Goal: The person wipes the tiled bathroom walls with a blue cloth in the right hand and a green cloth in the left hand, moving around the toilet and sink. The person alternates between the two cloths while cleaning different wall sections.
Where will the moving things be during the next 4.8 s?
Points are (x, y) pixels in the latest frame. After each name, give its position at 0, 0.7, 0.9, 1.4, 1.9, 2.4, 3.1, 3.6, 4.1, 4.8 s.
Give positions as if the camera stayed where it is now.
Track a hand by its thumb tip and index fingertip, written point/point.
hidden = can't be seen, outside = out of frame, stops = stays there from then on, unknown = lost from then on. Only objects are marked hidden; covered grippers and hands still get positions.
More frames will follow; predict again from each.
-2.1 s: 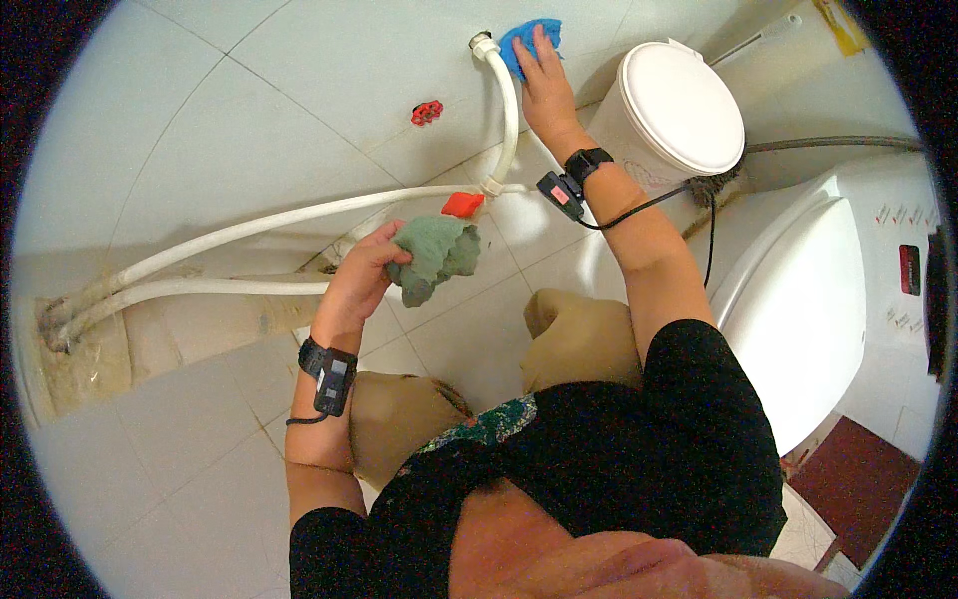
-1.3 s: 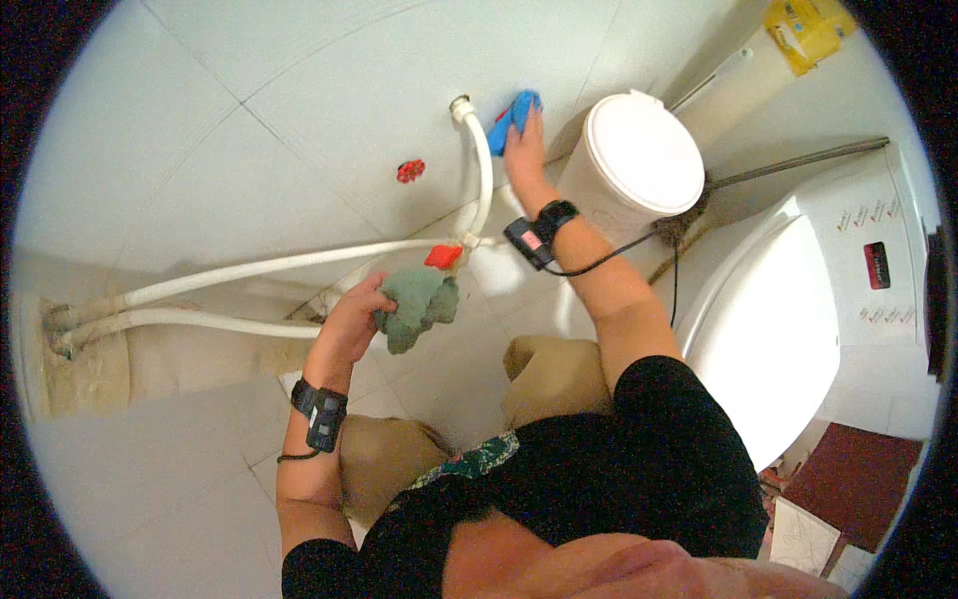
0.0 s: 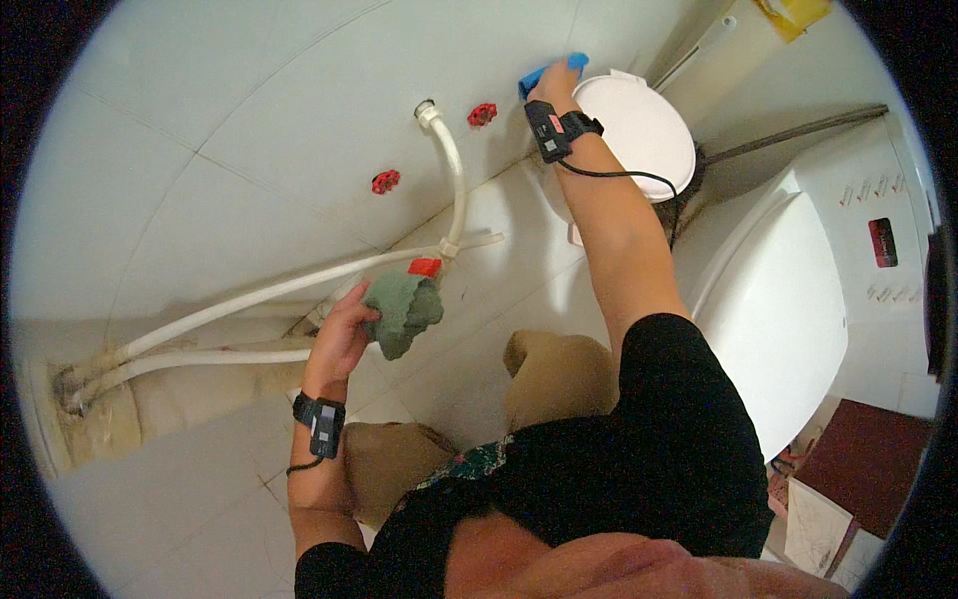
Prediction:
blue cloth: (551, 72) (603, 24) (596, 49) (608, 53) (618, 58) (644, 16) (637, 4) outside (296, 115) (187, 170)
green cloth: (401, 310) (398, 312) (397, 311) (391, 317) (384, 327) (378, 331) (379, 326) (368, 313) (365, 312) (335, 328)
left hand: (371, 311)/(382, 278) (363, 313)/(375, 277) (362, 311)/(374, 275) (357, 318)/(367, 279) (349, 327)/(359, 291) (345, 331)/(360, 301) (342, 327)/(354, 293) (337, 319)/(357, 277) (335, 318)/(356, 283) (311, 332)/(325, 308)
right hand: (559, 53)/(567, 55) (606, 17)/(629, 26) (558, 57)/(595, 52) outside (613, 54)/(630, 46) outside outside (496, 6)/outside (316, 164)/(268, 151) (219, 200)/(165, 200)

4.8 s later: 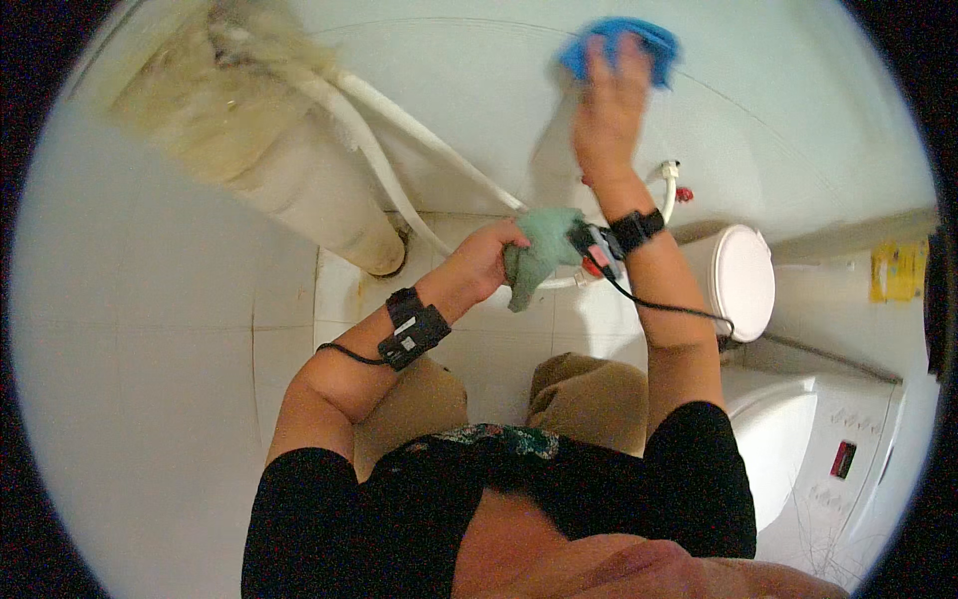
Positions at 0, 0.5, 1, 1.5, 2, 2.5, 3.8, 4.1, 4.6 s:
blue cloth: (620, 51) (664, 118) (621, 103) (645, 216) (627, 205) (568, 198) (676, 422) outside hidden
green cloth: (540, 252) (503, 231) (477, 209) (477, 214) (462, 241) (445, 297) (539, 416) outside hidden
left hand: (521, 239)/(537, 229) (482, 223)/(492, 215) (454, 207)/(462, 174) (454, 214)/(463, 187) (439, 236)/(452, 223) (428, 272)/(443, 262) (514, 416)/(529, 381) (670, 582)/(670, 548) unknown
right hand: (590, 87)/(589, 41) (654, 132)/(657, 111) (615, 136)/(607, 105) (639, 186)/(651, 204) (621, 186)/(618, 198) (575, 180)/(583, 190) (672, 433)/(687, 387) outside/(684, 579) unknown

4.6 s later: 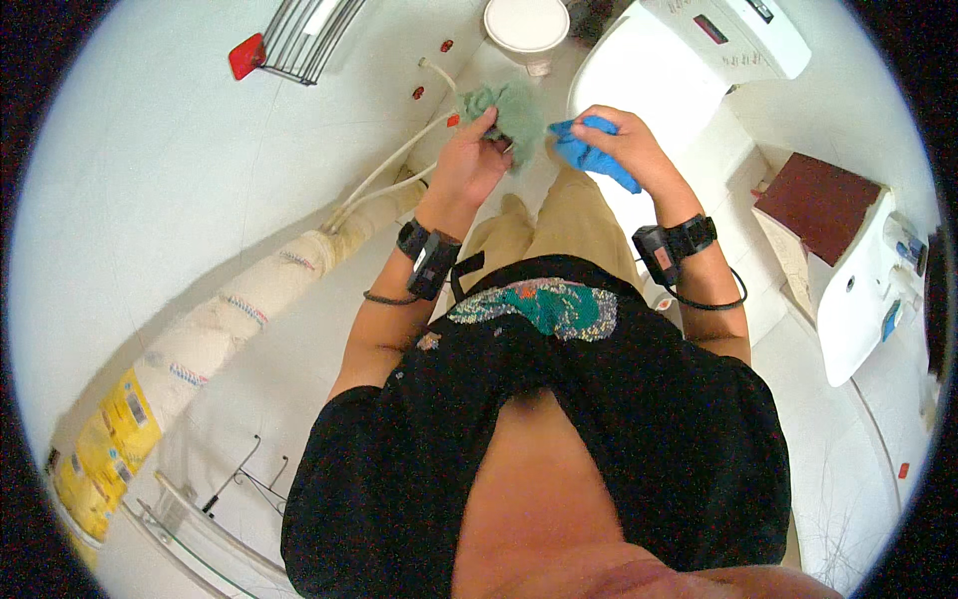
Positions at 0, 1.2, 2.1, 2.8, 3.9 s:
blue cloth: (596, 153) (537, 138) (502, 153) (477, 161) (481, 146)
green cloth: (501, 120) (419, 153) (356, 182) (363, 170) (386, 158)
left hand: (487, 110)/(504, 100) (359, 143)/(363, 117) (325, 168)/(353, 138) (297, 186)/(314, 166) (332, 182)/(337, 174)
right hand: (572, 134)/(569, 126) (478, 123)/(490, 112) (462, 136)/(466, 131) (443, 127)/(442, 112) (448, 106)/(449, 88)

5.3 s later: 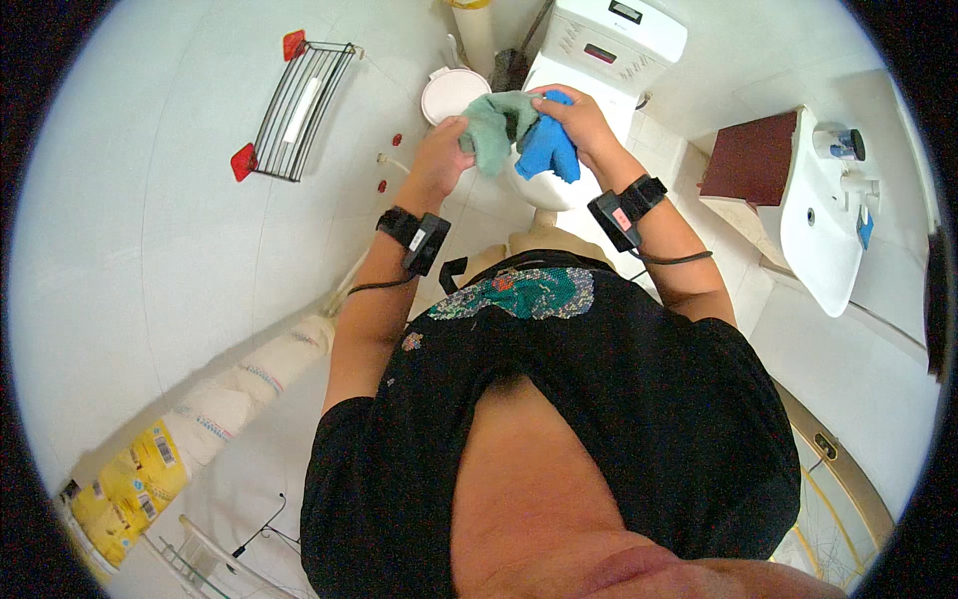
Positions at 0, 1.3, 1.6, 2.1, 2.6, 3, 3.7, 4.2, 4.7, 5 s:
blue cloth: (549, 142) (638, 104) (648, 92) (649, 52) (714, 35) (716, 85) (696, 8) hidden hidden hidden
green cloth: (497, 126) (589, 74) (594, 86) (586, 31) (526, 6) (520, 22) (490, 7) outside outside outside
left hand: (483, 141)/(485, 122) (565, 72)/(571, 76) (587, 65)/(597, 86) (586, 13)/(595, 31) outside outside/(520, 5) outside outside outside outside
right hand: (535, 100)/(528, 98) (619, 76)/(620, 77) (624, 67)/(625, 69) (655, 25)/(657, 19) (769, 31)/(738, 40) (751, 74)/(729, 71) outside unknown

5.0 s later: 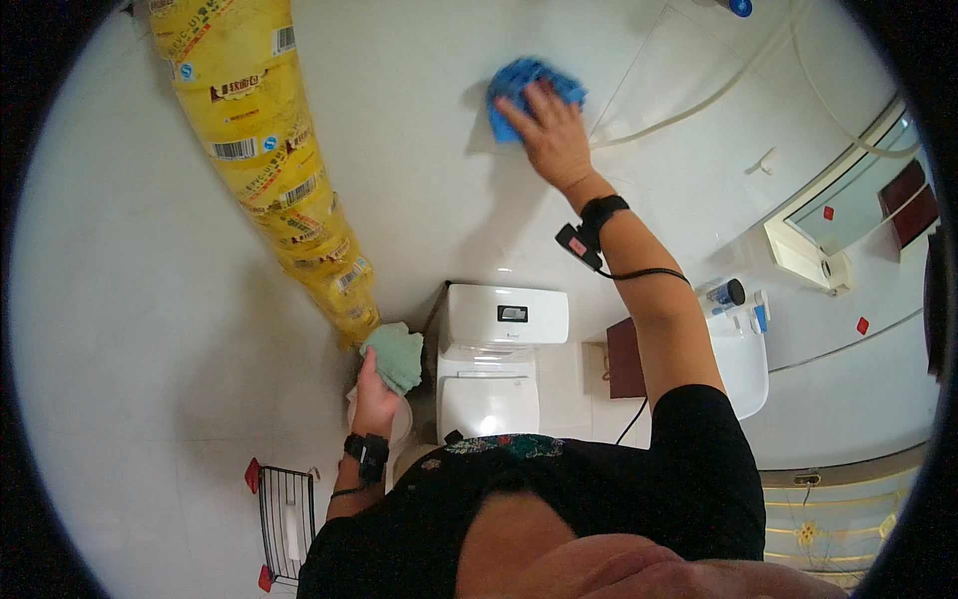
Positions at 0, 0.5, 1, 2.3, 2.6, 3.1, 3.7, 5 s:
blue cloth: (531, 96) (621, 23) (485, 168) (484, 49) (463, 32) (412, 162) (443, 244) (587, 359)
green cloth: (395, 356) (399, 358) (397, 362) (395, 368) (396, 368) (396, 367) (392, 339) (441, 73)
right hand: (530, 125)/(498, 101) (587, 51)/(588, 12) (502, 186)/(466, 178) (493, 81)/(453, 56) (457, 68)/(429, 28) (433, 178)/(399, 173) (452, 210)/(450, 211) (607, 352)/(594, 340)

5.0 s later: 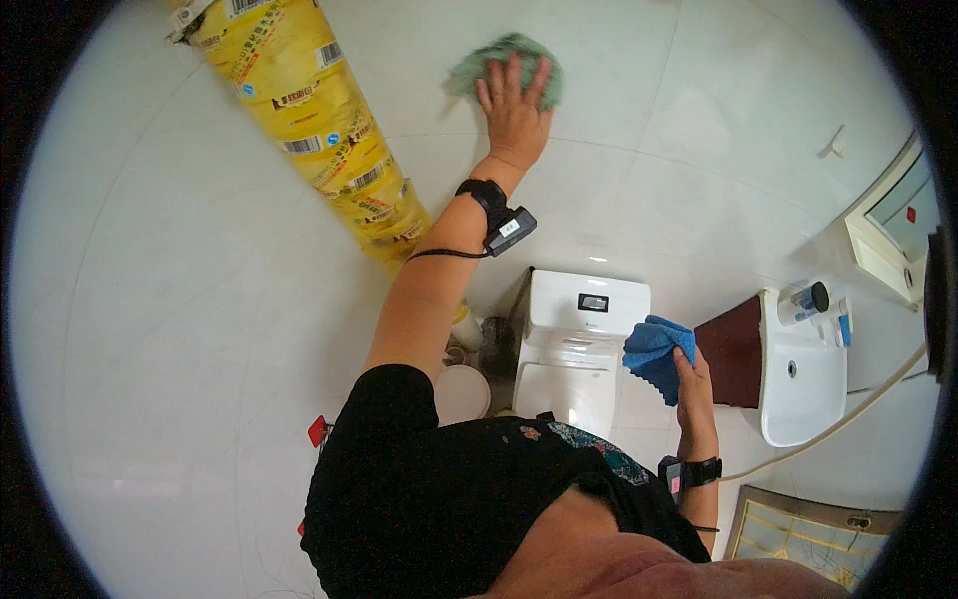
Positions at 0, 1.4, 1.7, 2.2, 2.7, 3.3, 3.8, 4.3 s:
blue cloth: (657, 355) (641, 348) (627, 356) (630, 356) (636, 358) (625, 361) (635, 363) (640, 362)
green cloth: (506, 70) (586, 40) (380, 57) (562, 31) (600, 83) (403, 126) (583, 120) (526, 125)
left hand: (550, 105)/(547, 61) (622, 85)/(631, 44) (427, 43)/(379, 38) (619, 55)/(608, 12) (634, 125)/(641, 87) (423, 115)/(387, 115) (628, 152)/(618, 115) (564, 151)/(558, 119)
right hand: (677, 348)/(667, 336) (653, 339)/(644, 326) (639, 346)/(630, 335) (642, 347)/(632, 336) (648, 347)/(641, 336) (639, 349)/(633, 339) (648, 351)/(640, 345) (651, 351)/(645, 345)

